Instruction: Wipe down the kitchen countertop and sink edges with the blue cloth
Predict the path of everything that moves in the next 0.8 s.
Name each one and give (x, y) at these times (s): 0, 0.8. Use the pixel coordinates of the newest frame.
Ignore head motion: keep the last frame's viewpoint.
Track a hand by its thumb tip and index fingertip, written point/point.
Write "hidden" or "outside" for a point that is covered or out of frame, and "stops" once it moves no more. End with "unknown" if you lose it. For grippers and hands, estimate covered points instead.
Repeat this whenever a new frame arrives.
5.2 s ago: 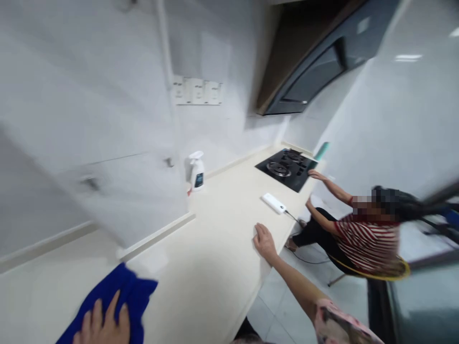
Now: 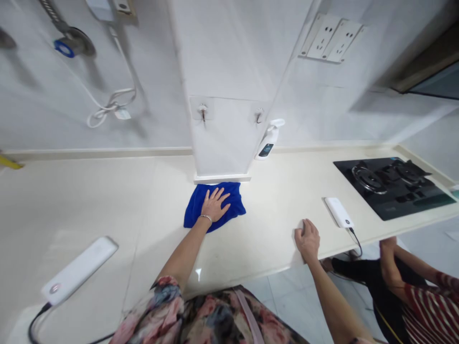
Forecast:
blue cloth: (214, 204) (164, 217)
left hand: (229, 204)/(230, 195) (176, 202)/(174, 197)

